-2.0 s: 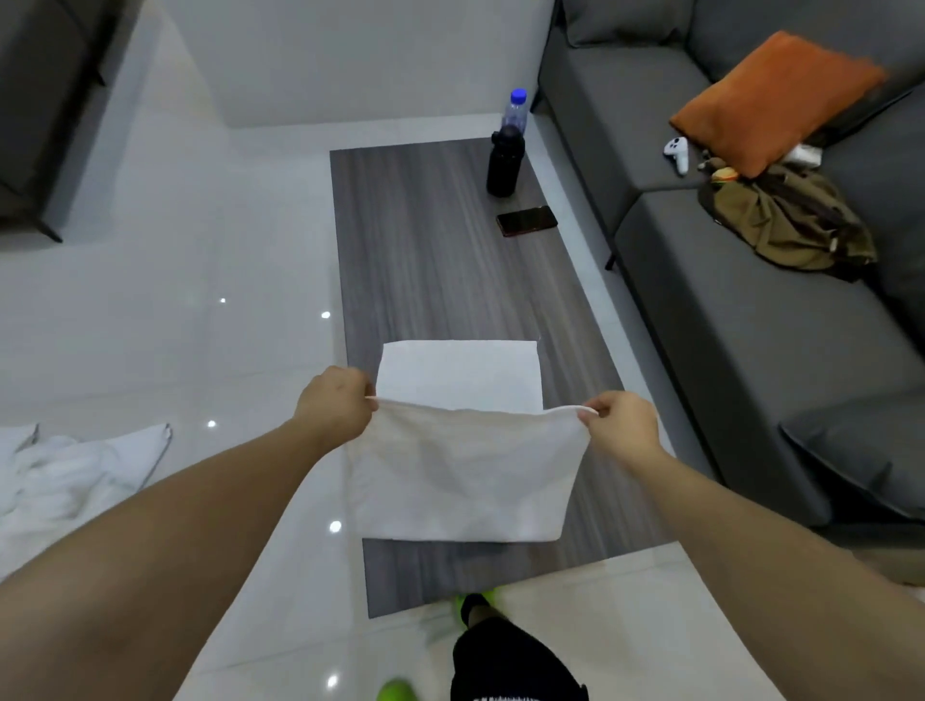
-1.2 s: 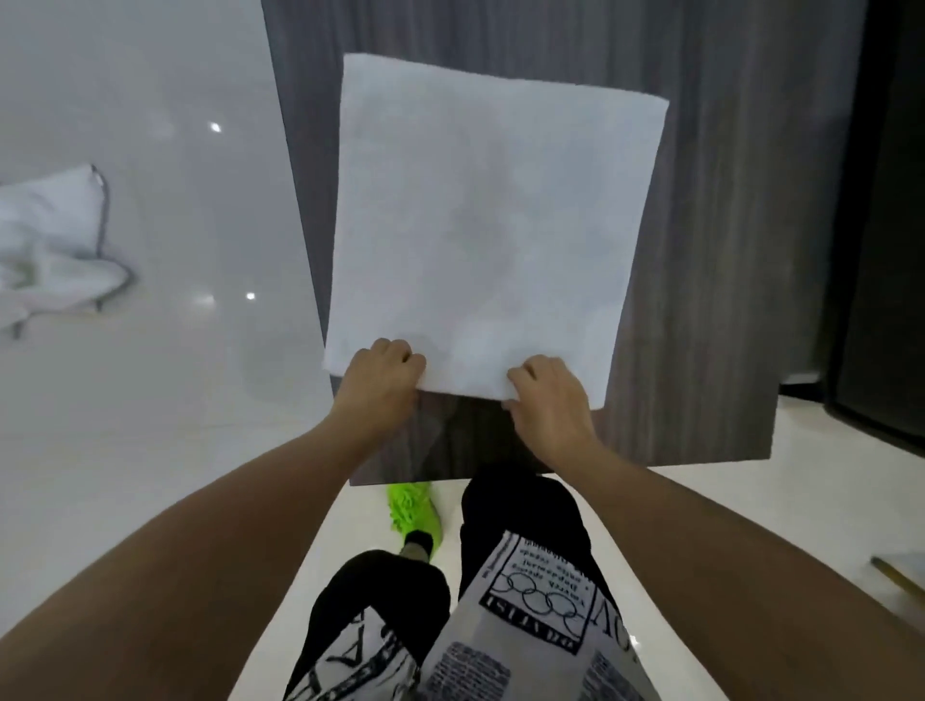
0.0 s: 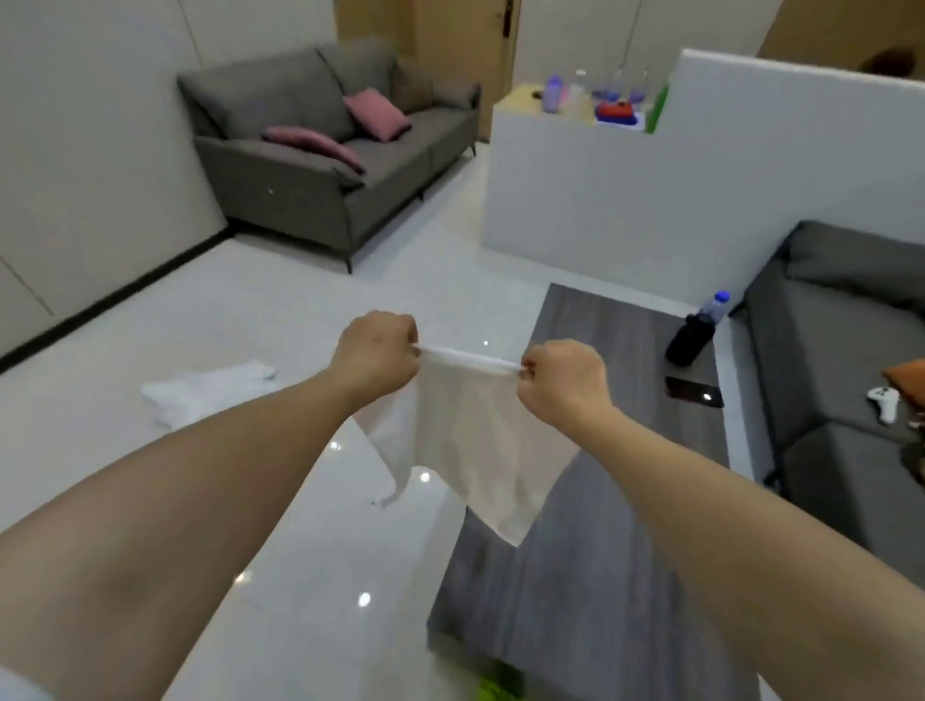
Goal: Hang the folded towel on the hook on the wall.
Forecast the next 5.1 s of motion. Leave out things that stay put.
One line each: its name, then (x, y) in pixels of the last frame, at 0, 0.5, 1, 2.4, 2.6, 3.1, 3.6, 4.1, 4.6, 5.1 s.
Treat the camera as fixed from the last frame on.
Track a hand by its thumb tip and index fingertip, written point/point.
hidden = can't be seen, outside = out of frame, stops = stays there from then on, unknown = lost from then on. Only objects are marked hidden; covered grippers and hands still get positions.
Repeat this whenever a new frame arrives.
white towel: (470, 431) outside hidden hidden hidden hidden hidden hidden hidden hidden
left hand: (413, 342)/(412, 342) outside unknown
right hand: (531, 374)/(533, 374) outside outside unknown

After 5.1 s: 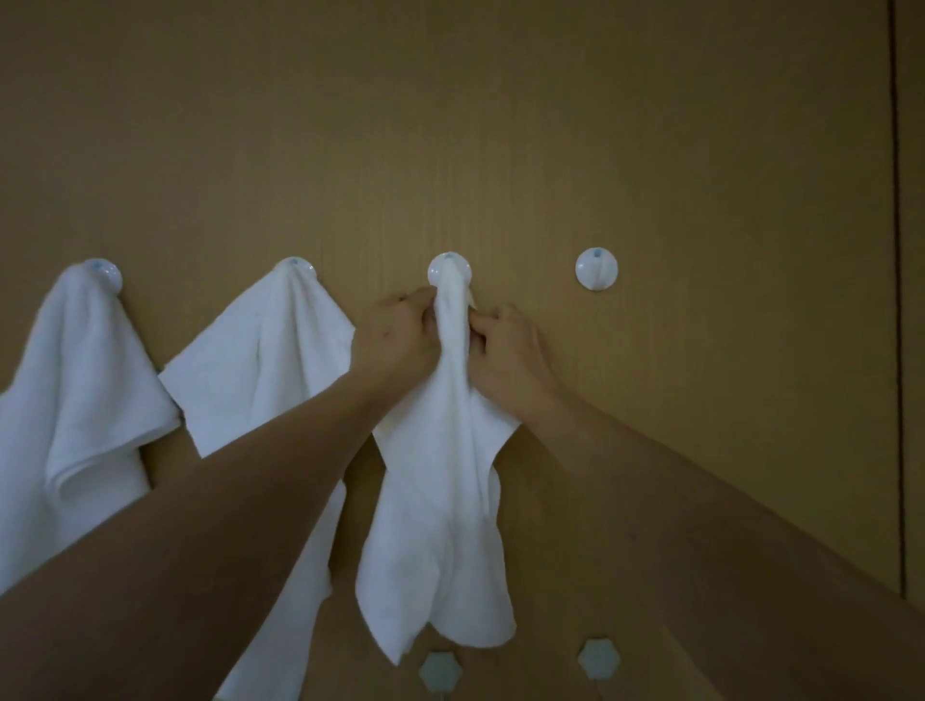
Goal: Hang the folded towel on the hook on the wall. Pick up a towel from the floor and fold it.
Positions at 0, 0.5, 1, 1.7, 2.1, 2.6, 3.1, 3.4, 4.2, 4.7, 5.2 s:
white towel: (442, 470) (416, 479) (362, 437) hidden hidden hidden hidden hidden hidden hidden hidden
left hand: (439, 301)/(440, 319) (412, 378)/(412, 342) (503, 516)/(535, 454) unknown
right hand: (468, 329)/(465, 350) (452, 385)/(465, 375) (567, 560)/(627, 457) unknown

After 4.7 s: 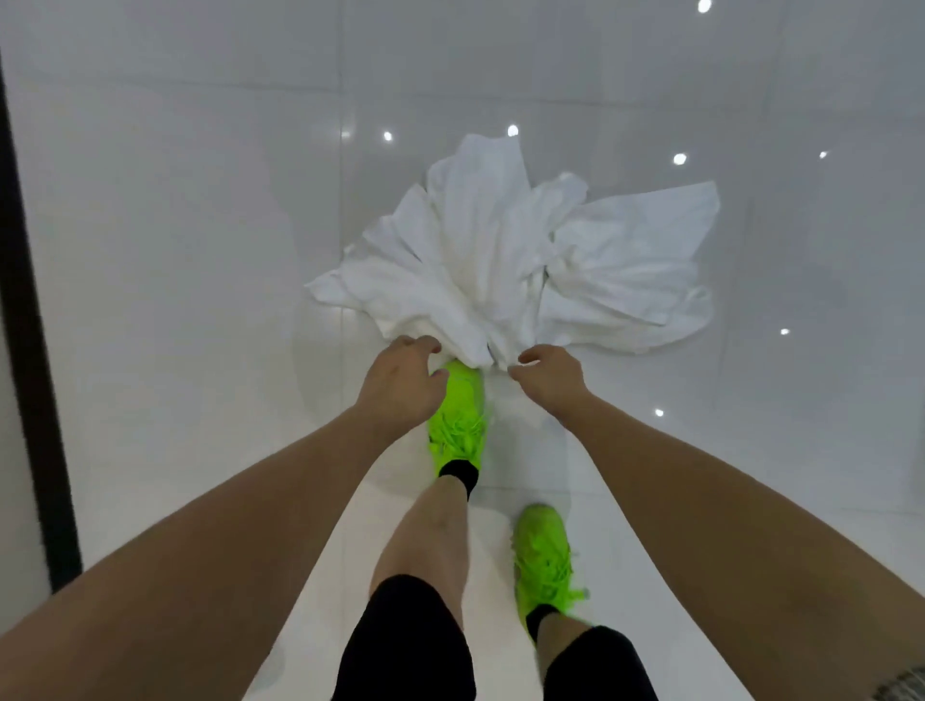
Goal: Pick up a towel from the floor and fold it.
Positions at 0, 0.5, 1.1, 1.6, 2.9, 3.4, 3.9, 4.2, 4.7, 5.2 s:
white towel: (484, 238) (485, 239) (569, 315) hidden hidden hidden hidden hidden hidden hidden
left hand: (442, 370)/(434, 347) (442, 331)/(439, 318) (549, 298)/(539, 256) unknown
right hand: (509, 369)/(516, 366) (495, 312)/(497, 315) (623, 282)/(646, 302) unknown

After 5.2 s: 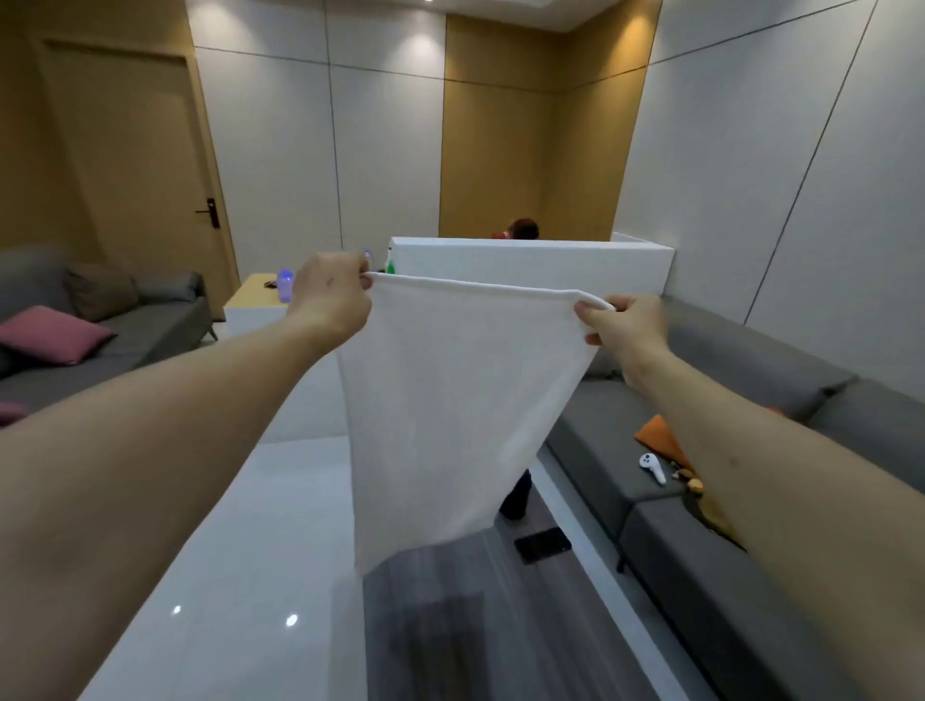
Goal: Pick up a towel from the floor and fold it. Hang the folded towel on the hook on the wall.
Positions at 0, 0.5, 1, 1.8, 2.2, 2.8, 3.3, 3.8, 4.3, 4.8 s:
white towel: (451, 405) (561, 636) outside outside outside outside outside outside hidden hidden
left hand: (353, 280)/(361, 285) (436, 628)/(440, 634) outside outside outside outside outside outside unknown
right hand: (577, 302)/(583, 315) (642, 588)/(641, 594) outside outside outside outside outside outside unknown

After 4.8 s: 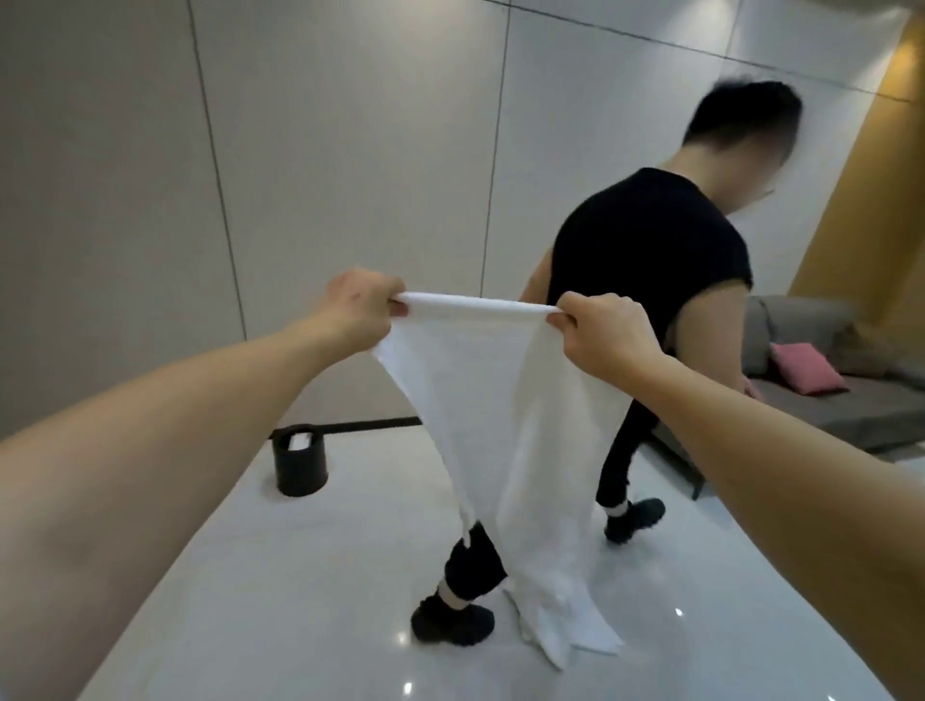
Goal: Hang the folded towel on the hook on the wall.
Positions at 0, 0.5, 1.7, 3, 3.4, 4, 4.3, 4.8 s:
white towel: (506, 412) (286, 311) outside outside outside outside outside outside
left hand: (393, 303)/(391, 309) (104, 270)/(136, 272) outside unknown
right hand: (558, 313)/(573, 325) (315, 247)/(327, 250) outside outside unknown

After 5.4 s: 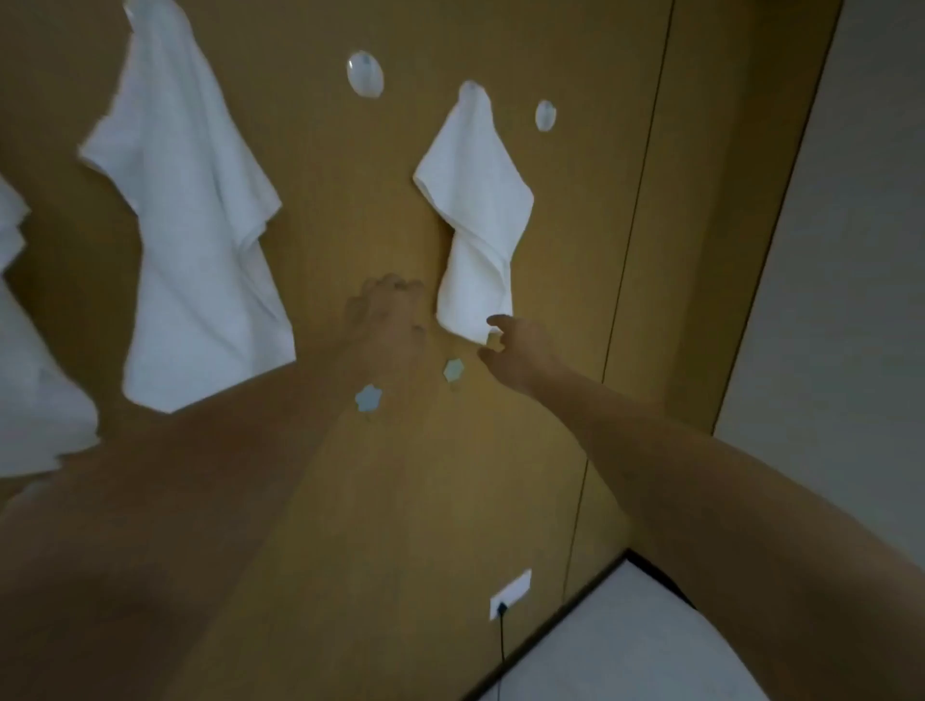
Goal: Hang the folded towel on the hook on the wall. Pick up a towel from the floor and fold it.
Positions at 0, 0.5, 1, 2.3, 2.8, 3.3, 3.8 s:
white towel: (410, 638) outside outside outside (465, 483) (480, 450) (448, 397)
left hand: (419, 331)/(418, 291) (445, 639)/(446, 594) outside (447, 667)/(422, 647) (428, 444)/(424, 446) (433, 327)/(438, 332) (417, 287)/(407, 271)
right hand: (480, 349)/(491, 316) (501, 634)/(499, 605) outside (441, 615)/(437, 614) (466, 410)/(480, 414) (503, 327)/(503, 333) (490, 254)/(488, 257)

